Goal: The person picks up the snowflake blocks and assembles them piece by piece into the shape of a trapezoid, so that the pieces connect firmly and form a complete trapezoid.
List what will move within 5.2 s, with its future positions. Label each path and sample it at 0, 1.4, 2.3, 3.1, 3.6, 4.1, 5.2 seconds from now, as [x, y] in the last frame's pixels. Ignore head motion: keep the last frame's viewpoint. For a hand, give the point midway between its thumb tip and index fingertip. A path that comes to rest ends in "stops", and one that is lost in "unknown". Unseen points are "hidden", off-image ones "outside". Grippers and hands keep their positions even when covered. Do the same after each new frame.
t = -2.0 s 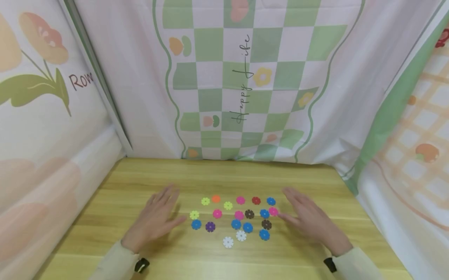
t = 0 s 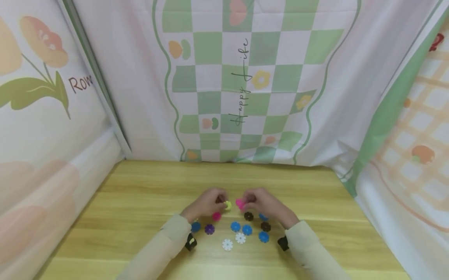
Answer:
yellow snowflake block: [228, 205] [225, 215] [222, 217] [186, 194] [186, 195] [193, 198] [212, 203]
pink snowflake block: [241, 205] [234, 213] [229, 215] [193, 190] [192, 191] [198, 194] [219, 204]
yellow snowflake block: [205, 203] [205, 203] [205, 203] [205, 203] [203, 203] [215, 204] [229, 204]
left hand: [237, 205] [232, 214] [230, 214] [194, 193] [194, 194] [201, 197] [221, 203]
right hand: [250, 207] [246, 214] [239, 216] [215, 201] [211, 204] [225, 201] [241, 204]

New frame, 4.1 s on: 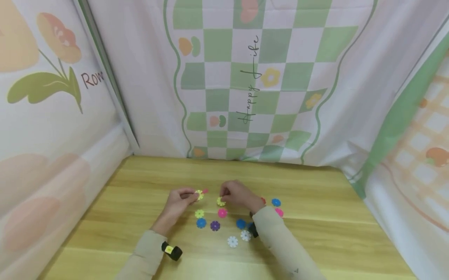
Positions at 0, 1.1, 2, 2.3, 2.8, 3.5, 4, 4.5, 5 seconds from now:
yellow snowflake block: [199, 194] [219, 201] [220, 203] [221, 204] [224, 207] [215, 223] [185, 203] [181, 201] [191, 206]
pink snowflake block: [205, 191] [225, 201] [227, 204] [227, 206] [231, 208] [207, 201] [190, 195] [185, 194] [195, 199]
yellow snowflake block: [221, 201] [236, 202] [235, 205] [234, 205] [237, 206] [229, 215] [194, 191] [189, 188] [199, 193]
yellow snowflake block: [199, 214] [199, 214] [199, 214] [199, 214] [199, 214] [199, 214] [199, 214] [198, 212] [210, 205]
left hand: [207, 194] [228, 201] [230, 202] [230, 204] [234, 208] [236, 211] [202, 190] [196, 188] [206, 193]
right hand: [231, 199] [248, 202] [246, 205] [246, 206] [247, 204] [235, 210] [218, 203] [207, 212] [220, 203]

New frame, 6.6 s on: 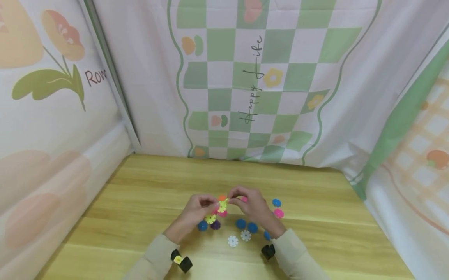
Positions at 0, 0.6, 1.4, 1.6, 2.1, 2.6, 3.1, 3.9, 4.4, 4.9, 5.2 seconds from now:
yellow snowflake block: [210, 219] [186, 201] [189, 202] [189, 202] [193, 205] [204, 211] hidden hidden [216, 223] [210, 231] [208, 231]
pink snowflake block: [215, 212] [189, 193] [191, 195] [191, 195] [196, 198] hidden hidden hidden hidden [211, 224] [210, 223]
yellow snowflake block: [222, 207] [193, 187] [195, 189] [196, 188] [201, 192] [213, 200] [221, 203] [221, 208] [223, 210] [213, 217] [211, 215]
yellow snowflake block: [225, 201] [196, 181] [198, 182] [199, 182] [205, 186] [218, 193] [226, 200] [226, 204] [226, 203] [215, 210] [213, 208]
blue snowflake block: [203, 226] [203, 226] [204, 228] [205, 228] [211, 224] [231, 194] [235, 194] [231, 199] [229, 197] [218, 203] [215, 200]
left hand: [229, 205] [200, 187] [201, 189] [202, 189] [207, 192] [219, 199] [227, 203] [227, 207] [229, 201] [227, 202] [223, 201]
right hand: [236, 201] [219, 206] [214, 228] [212, 228] [219, 225] [240, 194] [245, 195] [240, 200] [239, 198] [228, 202] [231, 205]

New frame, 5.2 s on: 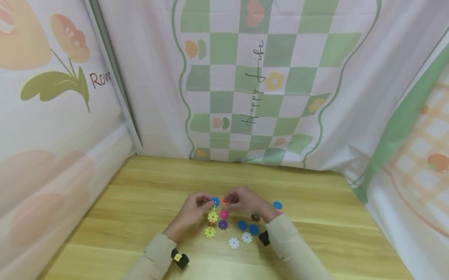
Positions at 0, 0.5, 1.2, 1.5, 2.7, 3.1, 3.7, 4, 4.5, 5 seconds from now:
yellow snowflake block: [210, 233] [215, 232] [219, 237] [220, 240] [217, 239] [214, 234] [214, 233] [215, 231] [216, 227] [215, 226]
pink snowflake block: [211, 225] [215, 225] [219, 229] [220, 231] [218, 230] [214, 225] [215, 225] [215, 223] stops
yellow snowflake block: [213, 217] [215, 217] [219, 220] [221, 222] [219, 221] [215, 218] [215, 217] [215, 215] stops
pink snowflake block: [224, 215] [225, 217] [230, 197] [228, 199] [226, 200] [225, 199] [223, 197] [223, 196] [227, 197] [228, 198]
purple snowflake block: [223, 225] [223, 225] [223, 225] [223, 225] [223, 225] [223, 225] [228, 227] [232, 206] [235, 193] [235, 194]
right hand: [233, 206] [233, 218] [238, 197] [238, 199] [237, 200] [240, 215] [235, 227] [242, 205] [245, 192] [244, 194]

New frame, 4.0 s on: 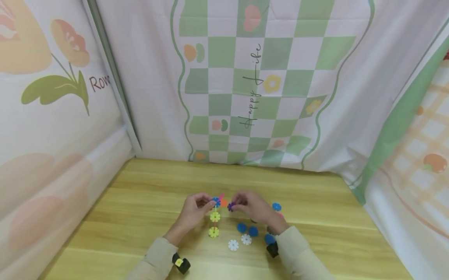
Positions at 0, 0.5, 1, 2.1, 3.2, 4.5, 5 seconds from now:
yellow snowflake block: [214, 233] [215, 229] [214, 228] [216, 255] [216, 254] [216, 261] [214, 259]
pink snowflake block: [214, 225] [217, 222] [215, 222] [215, 245] [214, 244] [214, 250] [213, 248]
yellow snowflake block: [215, 217] [218, 215] [218, 216] [214, 236] [212, 234] [213, 240] [212, 239]
yellow snowflake block: [215, 209] [220, 209] [219, 209] [213, 227] stops
blue snowflake block: [216, 202] [220, 203] [220, 203] [212, 219] stops
pink snowflake block: [222, 198] [226, 199] [227, 200] hidden [211, 211] [214, 215] [214, 213]
purple snowflake block: [231, 207] [234, 194] [234, 195] [220, 208] [216, 205] [219, 210] [219, 208]
right hand: [241, 207] [244, 193] [243, 195] [228, 203] [235, 196] [232, 202] [236, 202]

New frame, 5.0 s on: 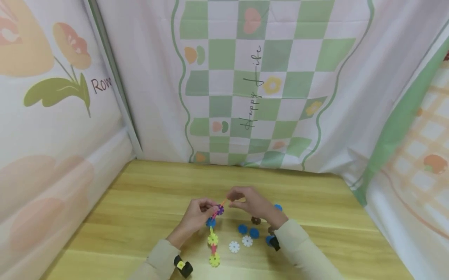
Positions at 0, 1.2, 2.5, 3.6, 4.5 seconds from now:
yellow snowflake block: [215, 261] [216, 258] [210, 261] [223, 255] [223, 256]
purple snowflake block: [220, 209] [218, 208] [215, 210] [208, 207] [208, 209]
orange snowflake block: [223, 203] [222, 201] [218, 203] [210, 200] [209, 202]
blue snowflake block: [243, 229] [239, 216] [224, 198] [212, 193] [212, 195]
left hand: [227, 208] [225, 206] [222, 208] [221, 191] [220, 193]
right hand: [237, 203] [249, 216] [232, 196] [238, 205] [241, 240]

